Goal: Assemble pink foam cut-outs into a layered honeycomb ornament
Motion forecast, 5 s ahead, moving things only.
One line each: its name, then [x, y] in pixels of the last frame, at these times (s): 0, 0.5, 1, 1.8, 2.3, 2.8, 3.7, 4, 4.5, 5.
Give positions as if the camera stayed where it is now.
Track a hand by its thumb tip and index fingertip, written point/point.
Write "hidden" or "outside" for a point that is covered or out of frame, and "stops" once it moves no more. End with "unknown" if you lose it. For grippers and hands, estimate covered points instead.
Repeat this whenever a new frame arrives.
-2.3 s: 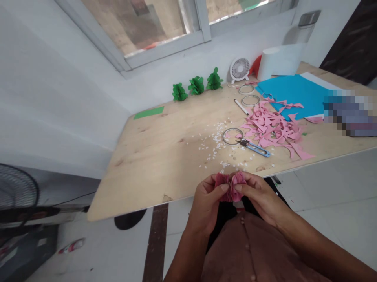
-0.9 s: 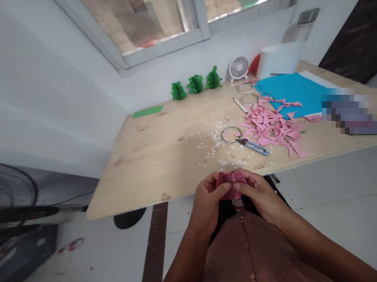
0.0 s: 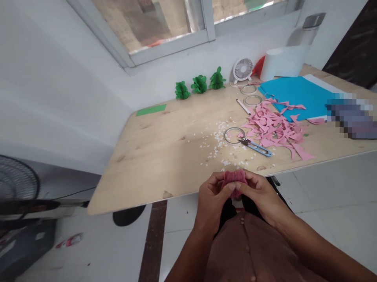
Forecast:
pink layered foam ornament: [234, 183] [238, 183] [239, 188] [243, 200] [242, 202] [236, 202] [229, 185] [227, 184] [232, 188] [232, 192]
left hand: [236, 184]/[235, 178] [233, 181]/[239, 171] [235, 187]/[233, 178] [242, 199]/[236, 180] [242, 205]/[233, 179] [235, 200]/[225, 176] [228, 184]/[215, 169] [226, 184]/[214, 169] [232, 194]/[226, 181] [231, 196]/[232, 188]
right hand: [232, 182]/[230, 182] [237, 181]/[232, 174] [240, 182]/[235, 178] [245, 190]/[240, 187] [244, 192]/[237, 188] [240, 185]/[232, 184] [231, 192]/[229, 185] [229, 192]/[228, 185] [235, 188]/[229, 182] [237, 192]/[232, 186]

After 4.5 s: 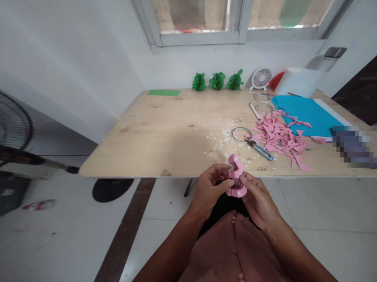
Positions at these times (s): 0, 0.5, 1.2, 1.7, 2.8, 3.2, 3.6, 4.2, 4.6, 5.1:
pink layered foam ornament: [236, 176] [235, 180] [233, 181] [233, 180] [230, 174] [230, 168] [230, 165] stops
left hand: [235, 181]/[231, 169] [234, 183]/[236, 176] [235, 184]/[238, 177] [225, 175]/[226, 172] [227, 169]/[227, 164] [226, 164]/[225, 159] [225, 161]/[221, 157] [226, 161]/[219, 153] [224, 160]/[219, 150] [223, 162]/[218, 153]
right hand: [240, 175]/[233, 171] [241, 179]/[236, 175] [238, 181]/[233, 177] [238, 180]/[233, 176] [238, 172]/[232, 166] [240, 166]/[233, 161] [240, 164]/[233, 159] [239, 161]/[232, 153] [235, 163]/[229, 155] [237, 163]/[231, 157]

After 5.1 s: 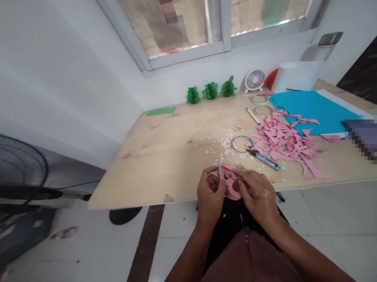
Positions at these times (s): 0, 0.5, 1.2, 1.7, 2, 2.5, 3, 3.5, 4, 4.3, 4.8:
pink layered foam ornament: [230, 183] [231, 183] [231, 183] [230, 184] [230, 184] [229, 186] [228, 186] [228, 188] [226, 189] [224, 187] [221, 178]
left hand: [225, 181]/[219, 170] [225, 182]/[218, 174] [225, 181]/[219, 175] [225, 181]/[220, 174] [227, 181]/[220, 173] [226, 184]/[222, 174] [227, 186]/[220, 174] [228, 188]/[220, 175] [228, 189]/[217, 175] [227, 190]/[216, 174] [225, 188]/[218, 169]
right hand: [241, 181]/[233, 174] [241, 180]/[235, 175] [237, 186]/[232, 182] [238, 186]/[232, 182] [236, 188]/[231, 184] [235, 193]/[229, 186] [234, 195]/[229, 186] [235, 196]/[229, 186] [234, 197]/[229, 187] [232, 198]/[228, 185] [231, 193]/[227, 179]

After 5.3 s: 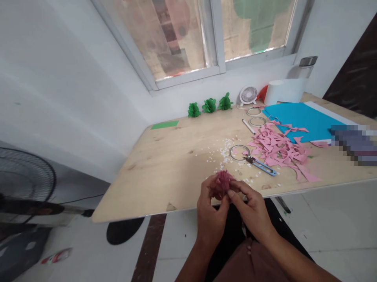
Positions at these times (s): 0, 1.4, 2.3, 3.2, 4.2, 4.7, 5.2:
pink layered foam ornament: [224, 185] [228, 191] [231, 193] [234, 203] [230, 206] [230, 209] [228, 209]
left hand: [228, 194]/[219, 177] [231, 200]/[224, 181] [233, 202]/[225, 183] [230, 204]/[225, 188] [232, 198]/[226, 182] [228, 198]/[224, 187] [229, 198]/[226, 188]
right hand: [229, 191]/[224, 186] [230, 192]/[227, 188] [230, 199]/[227, 192] [234, 204]/[232, 200] [232, 209]/[231, 204] [232, 211]/[228, 202] [230, 210]/[228, 204]

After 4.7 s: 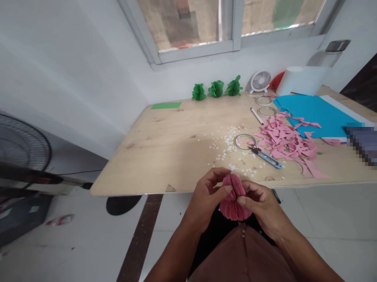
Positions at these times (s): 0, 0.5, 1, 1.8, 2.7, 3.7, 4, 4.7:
right hand: [236, 199]/[232, 190] [234, 199]/[231, 192] [231, 199]/[229, 195] [233, 201]/[231, 198] [232, 201]/[230, 197] [235, 200]/[231, 194] [234, 199]/[231, 192] [237, 197]/[233, 191]

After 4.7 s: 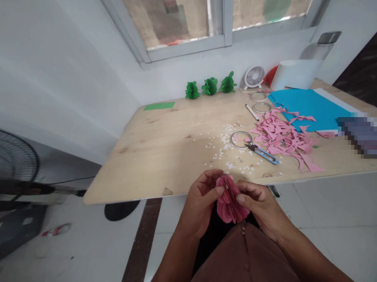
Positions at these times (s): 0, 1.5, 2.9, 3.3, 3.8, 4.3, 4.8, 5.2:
pink layered foam ornament: [230, 199] [226, 199] [235, 189] [236, 190] [235, 191] [235, 188] [236, 196] [235, 197]
left hand: [226, 188]/[221, 174] [223, 187]/[220, 176] [229, 181]/[234, 176] [232, 183]/[237, 176] [231, 182]/[237, 179] [232, 183]/[240, 182] [232, 187]/[242, 188] [232, 187]/[240, 191]
right hand: [235, 197]/[231, 191] [233, 195]/[230, 188] [241, 183]/[236, 181] [240, 187]/[233, 180] [238, 188]/[236, 196] [240, 193]/[237, 197] [243, 197]/[242, 206] [242, 198]/[242, 207]

